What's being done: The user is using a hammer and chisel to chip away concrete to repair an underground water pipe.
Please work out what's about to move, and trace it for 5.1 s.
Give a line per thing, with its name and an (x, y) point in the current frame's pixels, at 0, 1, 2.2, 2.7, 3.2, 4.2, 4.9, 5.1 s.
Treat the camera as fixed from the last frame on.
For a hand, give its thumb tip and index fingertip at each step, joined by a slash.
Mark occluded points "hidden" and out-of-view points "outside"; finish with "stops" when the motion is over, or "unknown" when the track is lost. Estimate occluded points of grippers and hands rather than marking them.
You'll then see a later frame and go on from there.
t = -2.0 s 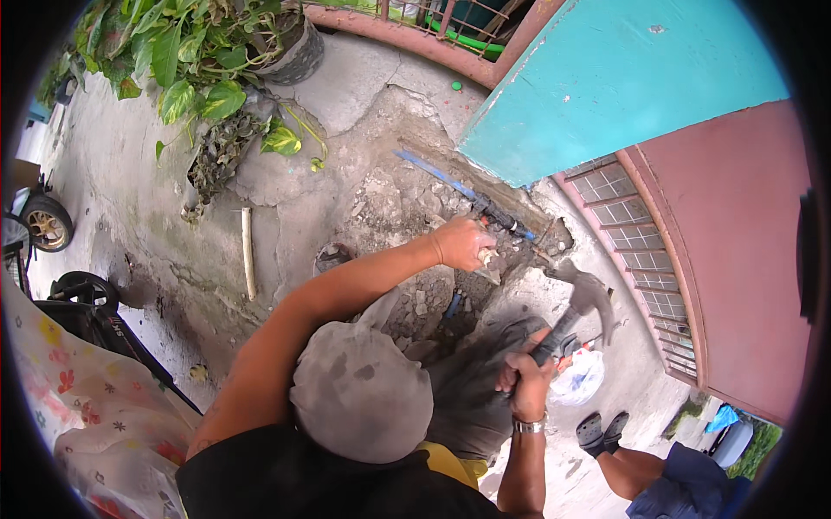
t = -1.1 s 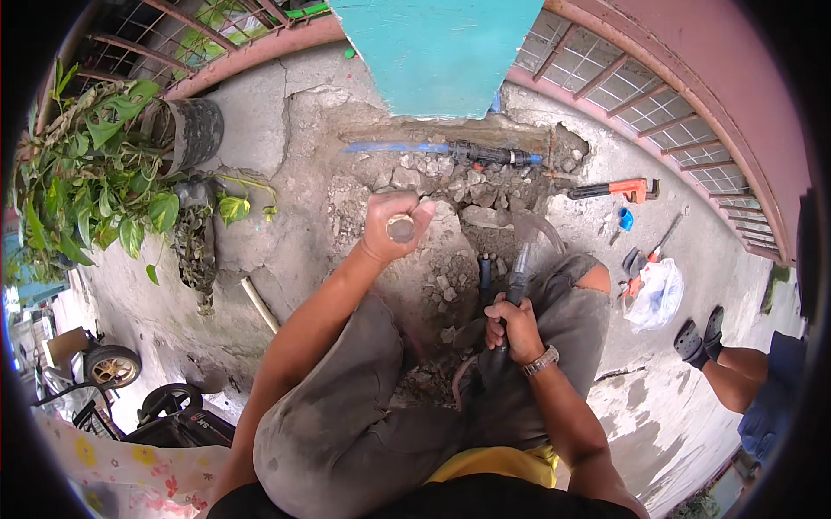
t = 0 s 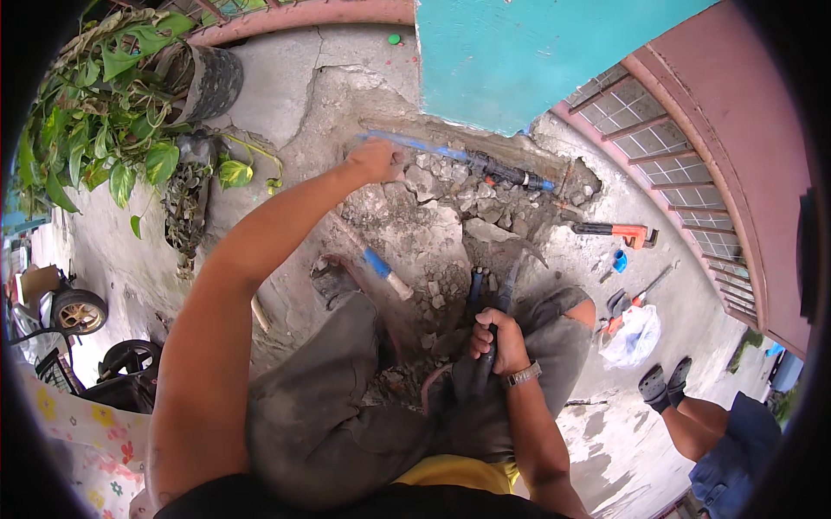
claw hammer with black grip: (500, 311) (524, 311) (524, 317) (534, 314) (532, 284) hidden (270, 164) (124, 146)
steel chisel with blue and white handle: (371, 258) (371, 258) (359, 140) (474, 216) (371, 147) (301, 159) (295, 168) (291, 171)
left hand: (400, 173)/(396, 164) (442, 198)/(435, 166) (393, 121)/(389, 134) (513, 222)/(503, 221) (407, 119)/(404, 135) (314, 130)/(323, 138) (291, 147)/(303, 169) (288, 145)/(299, 167)
right hand: (482, 315)/(489, 325) (512, 316)/(516, 321) (508, 323)/(513, 329) (514, 325)/(519, 330) (502, 304)/(509, 313) unknown

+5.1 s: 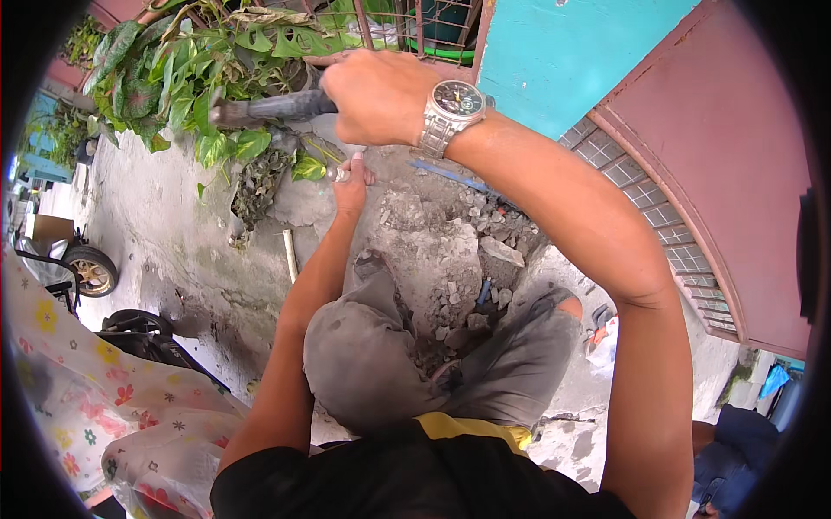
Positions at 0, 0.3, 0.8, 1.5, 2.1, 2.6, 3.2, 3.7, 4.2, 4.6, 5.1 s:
claw hammer with black grip: (312, 104) (373, 159) (385, 165) (323, 139) (371, 141) (342, 151) (368, 134) (255, 109) (143, 78) (241, 109) (263, 108)
left hand: (358, 155)/(363, 174) (359, 160)/(362, 176) (358, 159)/(365, 172) (346, 167)/(357, 170) (323, 155)/(333, 172) (344, 152)/(351, 165) (340, 154)/(340, 148) (338, 156)/(336, 154) (346, 158)/(344, 157) (349, 142)/(353, 154) (349, 144)/(354, 157)
right hand: (356, 113)/(356, 107) (395, 175)/(391, 168) (408, 175)/(409, 170) (356, 149)/(357, 144) (410, 164)/(407, 158) (345, 156)/(348, 153) (340, 136)/(334, 128) (304, 140)/(302, 132) (240, 115)/(239, 108) (291, 116)/(293, 109) (315, 118)/(318, 113)

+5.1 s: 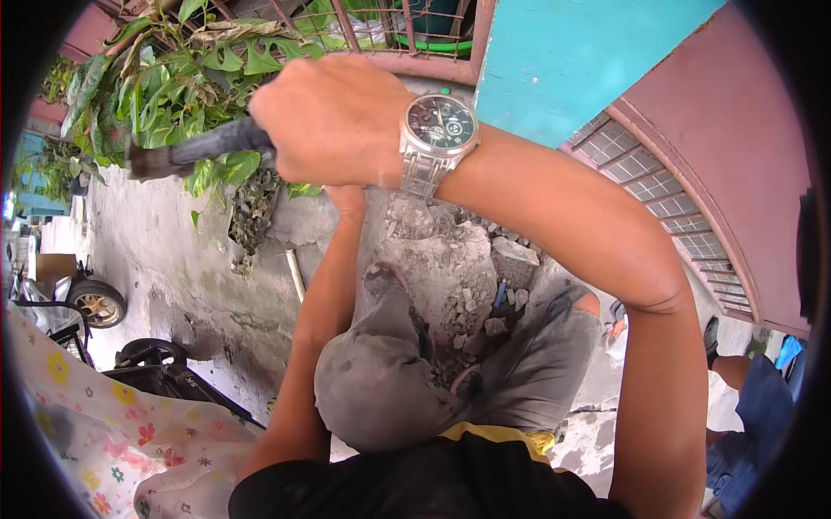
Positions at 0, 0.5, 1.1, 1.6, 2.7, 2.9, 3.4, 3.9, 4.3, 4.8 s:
claw hammer with black grip: (243, 135) (194, 137) (277, 159) (496, 273) (471, 300) (471, 301) (465, 298) (468, 300) (466, 310) (469, 295)
steel chisel with blue and white handle: hidden (348, 190) (346, 188) (344, 186) (446, 188) (461, 212) (397, 159) (390, 209) (491, 254) (386, 191)
left hand: (349, 151)/(355, 165) (338, 164)/(344, 177) (348, 171)/(362, 183) (316, 165)/(329, 184) (471, 174)/(459, 188) (487, 195)/(473, 204) (421, 140)/(410, 158) (420, 221)/(419, 212) (510, 261)/(522, 245) (410, 199)/(409, 193)
right hand: (305, 141)/(308, 133) (256, 141)/(254, 135) (347, 170)/(348, 158) (483, 285)/(487, 285) (471, 318)/(477, 321) (472, 319)/(477, 320) (468, 318)/(473, 320) (468, 318)/(474, 320) (462, 323)/(467, 324) (465, 315)/(469, 317)

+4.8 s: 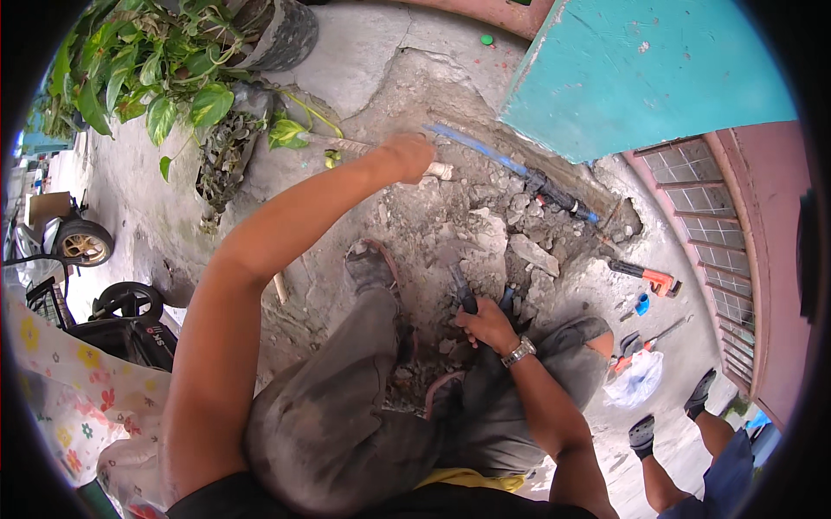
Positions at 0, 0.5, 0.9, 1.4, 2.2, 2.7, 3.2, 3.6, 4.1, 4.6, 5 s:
claw hammer with black grip: (466, 296) (466, 298) (511, 329) (557, 300) (706, 383) (693, 360) (597, 298) (574, 318) (521, 301) (501, 271) (444, 46)
steel chisel with blue and white handle: (387, 154) (390, 141) (492, 199) (508, 201) (502, 188) (506, 189) (504, 192) (488, 208) (376, 97) (344, 127) (361, 142)
left hand: (415, 168)/(414, 160) (415, 166)/(421, 160) (512, 222)/(534, 213) (521, 218)/(539, 210) (519, 202)/(536, 193) (518, 200)/(536, 190) (515, 207)/(532, 196) (507, 221)/(523, 207) (406, 59)/(411, 80) (351, 79)/(361, 96) (377, 115)/(382, 119)
right hand: (458, 319)/(462, 322) (460, 316)/(466, 321) (503, 338)/(505, 342) (561, 313)/(558, 332) (678, 326)/(660, 353) (664, 310)/(647, 336) (570, 291)/(568, 307) (552, 312)/(552, 324) (495, 315)/(504, 324) (483, 290)/(491, 295) (380, 139)/(378, 136)

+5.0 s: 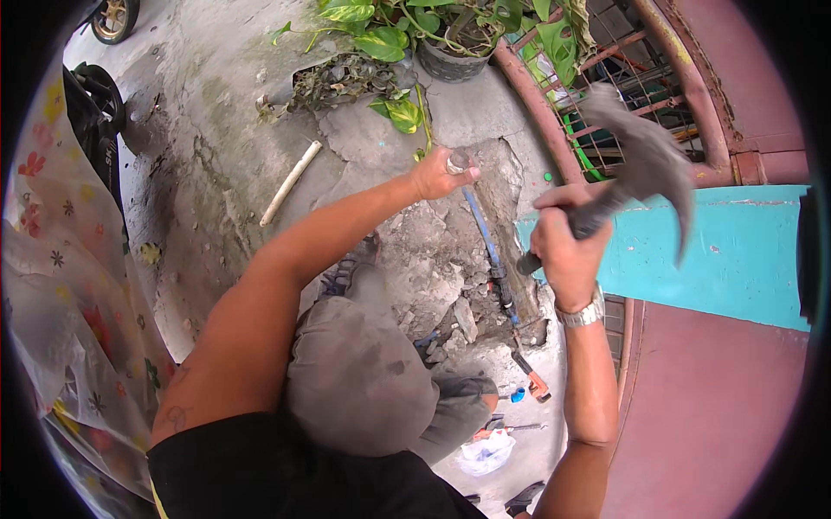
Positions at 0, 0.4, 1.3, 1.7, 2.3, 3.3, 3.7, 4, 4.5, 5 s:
claw hammer with black grip: (597, 211) (795, 264) (683, 219) (580, 243) (532, 287) (545, 223) (642, 205) (791, 223) (519, 311) (471, 323)
steel chisel with blue and white handle: (448, 171) (446, 173) (446, 173) (464, 176) (397, 225) (444, 167) (446, 171) (437, 168) (448, 191) (427, 188)
left hand: (477, 169)/(470, 171) (475, 180)/(466, 181) (478, 181)/(469, 180) (490, 183)/(479, 180) (425, 213)/(420, 217) (466, 173)/(456, 168) (471, 177)/(462, 179) (458, 180)/(446, 182) (474, 208)/(464, 205) (452, 193)/(442, 194)
right hand: (546, 212)/(538, 206) (664, 194)/(664, 180) (615, 208)/(616, 201) (545, 235)/(545, 227) (493, 294)/(494, 299) (532, 236)/(533, 234) (560, 210)/(560, 210) (670, 190)/(669, 185) (464, 315)/(465, 318) (425, 335)/(429, 335)

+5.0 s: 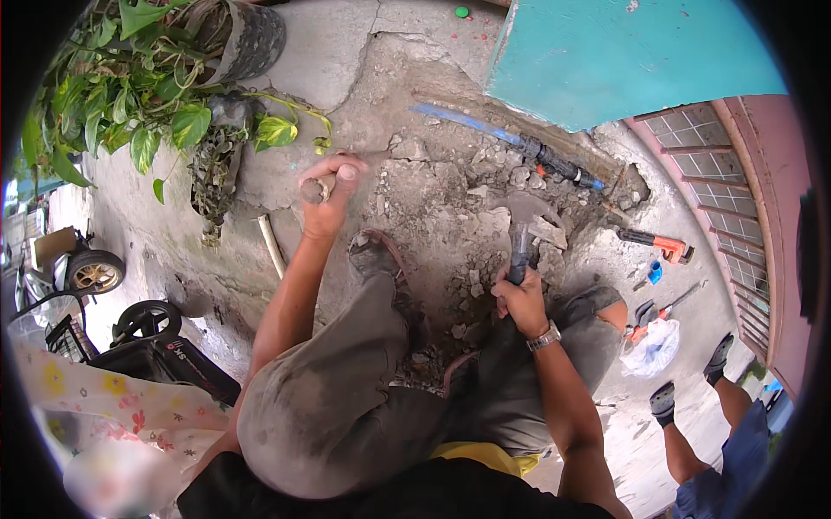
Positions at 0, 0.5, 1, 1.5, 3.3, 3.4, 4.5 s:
claw hammer with black grip: (518, 259) (508, 256) (507, 270) (496, 271) (381, 310) (381, 310) (466, 300)
steel chisel with blue and white handle: (336, 179) (422, 152) (338, 139) (308, 169) (287, 210) (283, 203) (350, 119)
left hand: (360, 158)/(364, 161) (399, 134)/(399, 135) (347, 118)/(356, 120) (278, 153)/(297, 154) (275, 177)/(292, 174) (269, 173)/(287, 168) (358, 79)/(361, 88)
right hand: (495, 286)/(500, 284) (491, 281)/(495, 278) (491, 297)/(496, 294) (484, 297)/(489, 293) (425, 136)/(451, 125) (431, 132)/(455, 126) (446, 289)/(463, 271)

